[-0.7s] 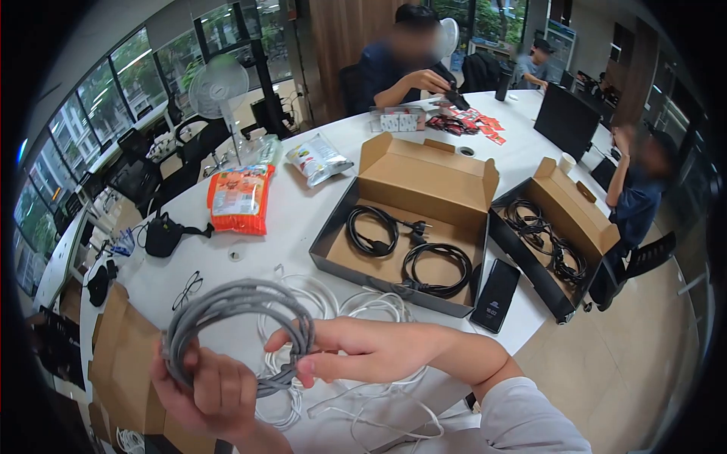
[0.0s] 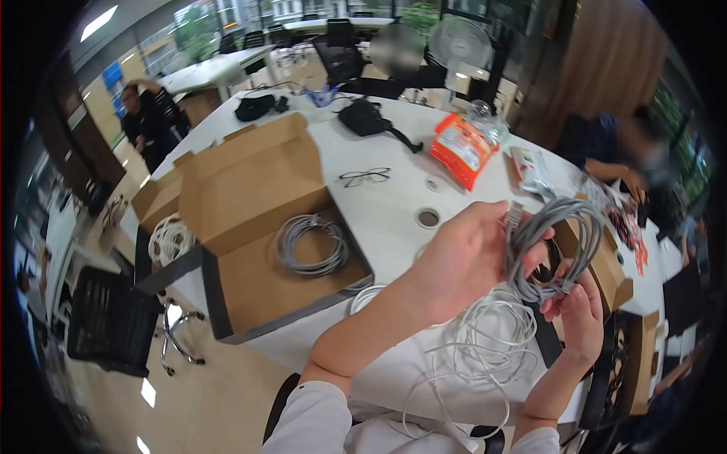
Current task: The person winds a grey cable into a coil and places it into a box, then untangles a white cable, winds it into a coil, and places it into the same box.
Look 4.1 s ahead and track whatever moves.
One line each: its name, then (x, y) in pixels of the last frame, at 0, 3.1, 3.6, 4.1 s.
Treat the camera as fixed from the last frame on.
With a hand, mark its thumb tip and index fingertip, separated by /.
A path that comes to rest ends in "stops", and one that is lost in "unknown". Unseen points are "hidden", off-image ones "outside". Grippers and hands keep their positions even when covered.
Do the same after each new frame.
long white network cable: (488, 346) (488, 346) (540, 305) (524, 348)

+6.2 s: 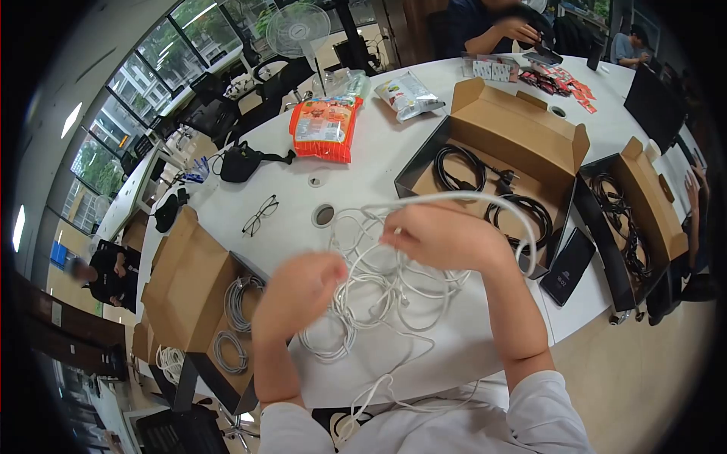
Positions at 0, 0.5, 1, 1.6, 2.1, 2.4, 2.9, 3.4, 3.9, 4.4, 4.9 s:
white coiled cable: (366, 299) (357, 311) (306, 290) (256, 341) (146, 385) (164, 365) (167, 363) (167, 363) (167, 363) hidden hidden
white coiled cable: (327, 335) (327, 335) (327, 335) (327, 335) (327, 335) (327, 335) (327, 335) (301, 374) (195, 433) (162, 377) (168, 367)
long white network cable: (426, 267) (429, 330) (401, 299) (358, 308) (342, 329) (324, 338) (328, 310) (365, 287) (370, 286) (359, 281) (370, 282)
left hand: (331, 278)/(340, 272) (348, 319)/(351, 309) (300, 273)/(305, 262) (231, 354)/(230, 345) (136, 398)/(136, 394) (145, 381)/(149, 378) (144, 372)/(143, 365) (335, 401)/(328, 387) (196, 432)/(195, 430) (165, 386)/(164, 389) (194, 396)/(183, 381)
right hand: (390, 236)/(400, 232) (384, 286)/(342, 259) (361, 293)/(346, 238) (367, 275)/(349, 242) (349, 317)/(321, 283) (325, 334)/(300, 302) (351, 324)/(323, 289) (396, 342)/(377, 309) (416, 342)/(392, 317) (401, 344)/(381, 312) (398, 343)/(383, 312)

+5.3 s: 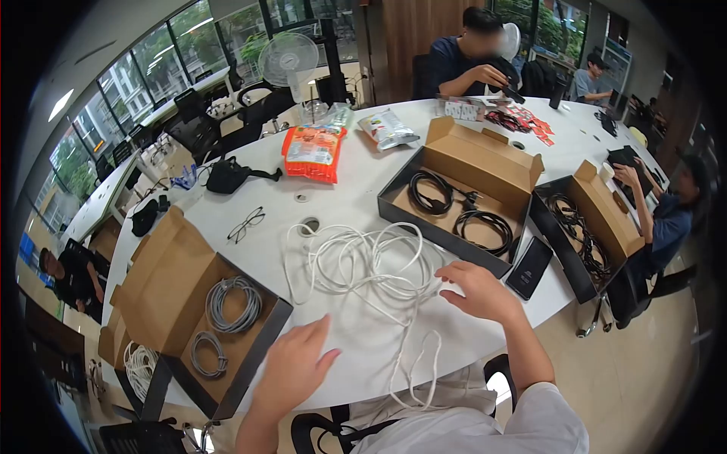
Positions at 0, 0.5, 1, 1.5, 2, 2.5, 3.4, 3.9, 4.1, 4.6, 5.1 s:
long white network cable: (392, 272) (411, 273) (439, 273) (451, 280) (456, 269) (491, 238) (501, 199) (500, 195) (508, 187) (499, 201) (487, 201)
loosely looped white cable: (337, 259) (338, 257) (303, 256) (318, 259) stops
left hand: (335, 354)/(324, 317) (372, 273)/(375, 262) (280, 246)/(279, 230) (370, 294)/(374, 254) (416, 291)/(406, 291) (412, 213)/(409, 220) (451, 225)/(447, 177) (464, 262)/(476, 257) (470, 244)/(482, 246) (491, 230)/(497, 190) (486, 220)/(481, 217)
right hand: (447, 297)/(437, 276) (452, 307)/(445, 295) (545, 241)/(534, 248) (570, 221)/(563, 231) (617, 240)/(600, 244) (543, 206)/(533, 208) (507, 163)/(510, 142) (599, 158)/(597, 148) (600, 149)/(591, 144) (538, 161)/(526, 159) (507, 156)/(455, 165)

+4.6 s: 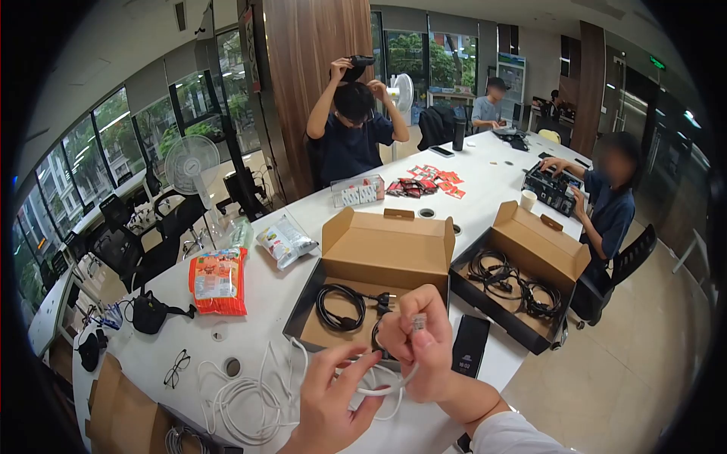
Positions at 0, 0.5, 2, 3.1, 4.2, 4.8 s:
long white network cable: (375, 380) (355, 394) (354, 376) (350, 381) (351, 386) (341, 366)
left hand: (381, 394)/(376, 357) (361, 408)/(361, 394) (341, 365)/(356, 374) (340, 364)/(336, 376) (348, 376)/(341, 378) (346, 379)/(332, 357)
right hand: (411, 332)/(400, 320) (359, 357)/(306, 366) (356, 318)/(343, 311) (327, 349)/(314, 343) (334, 346)/(326, 340) (335, 350)/(326, 340)

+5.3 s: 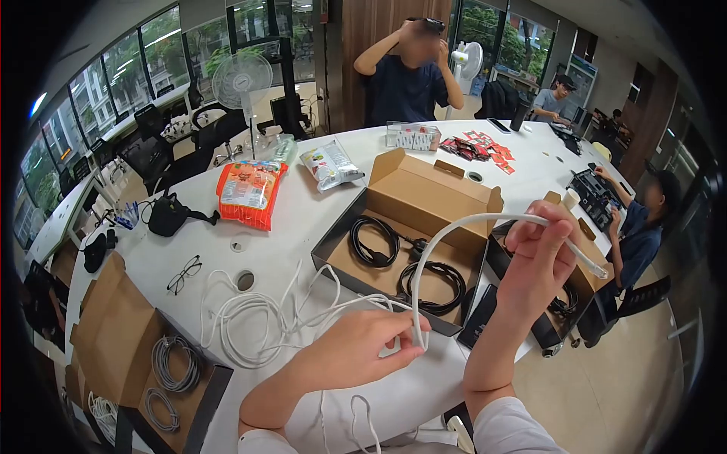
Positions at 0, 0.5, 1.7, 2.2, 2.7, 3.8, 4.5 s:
long white network cable: (418, 289) (348, 235) (329, 277) (281, 250) (305, 270) (354, 259) (368, 277)
left hand: (418, 350)/(423, 328) (301, 245)/(336, 261) (288, 277)/(350, 256) (222, 242)/(248, 271) (232, 247)/(239, 289) (317, 236)/(320, 232) (320, 244)/(338, 273)
right hand: (566, 225)/(536, 208) (438, 224)/(437, 197) (341, 300)/(360, 293) (335, 304)/(336, 265) (360, 259)/(373, 232) (391, 241)/(375, 268) (395, 234)/(381, 262)

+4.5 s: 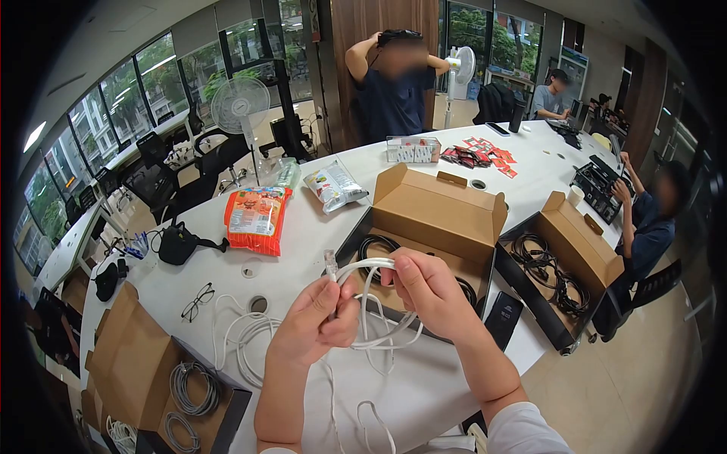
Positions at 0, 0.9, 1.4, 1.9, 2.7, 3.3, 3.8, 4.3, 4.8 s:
long white network cable: (375, 302) (277, 258) (274, 259) (317, 267) (354, 270) (366, 303) (366, 305) (256, 261) (324, 263)
left hand: (326, 274)/(346, 300) (215, 269)/(232, 283) (209, 271)/(235, 287) (260, 254)/(286, 278) (289, 289)/(324, 313) (283, 297)/(326, 337) (302, 298)/(320, 327) (196, 283)/(218, 303) (263, 259)/(275, 283)
right hand: (398, 259)/(387, 286) (353, 301)/(383, 235) (394, 254)/(389, 274) (378, 336)/(367, 325) (385, 278)/(376, 259) (397, 281)/(387, 278) (385, 285)/(374, 263) (355, 309)/(355, 307) (382, 260)/(368, 248)

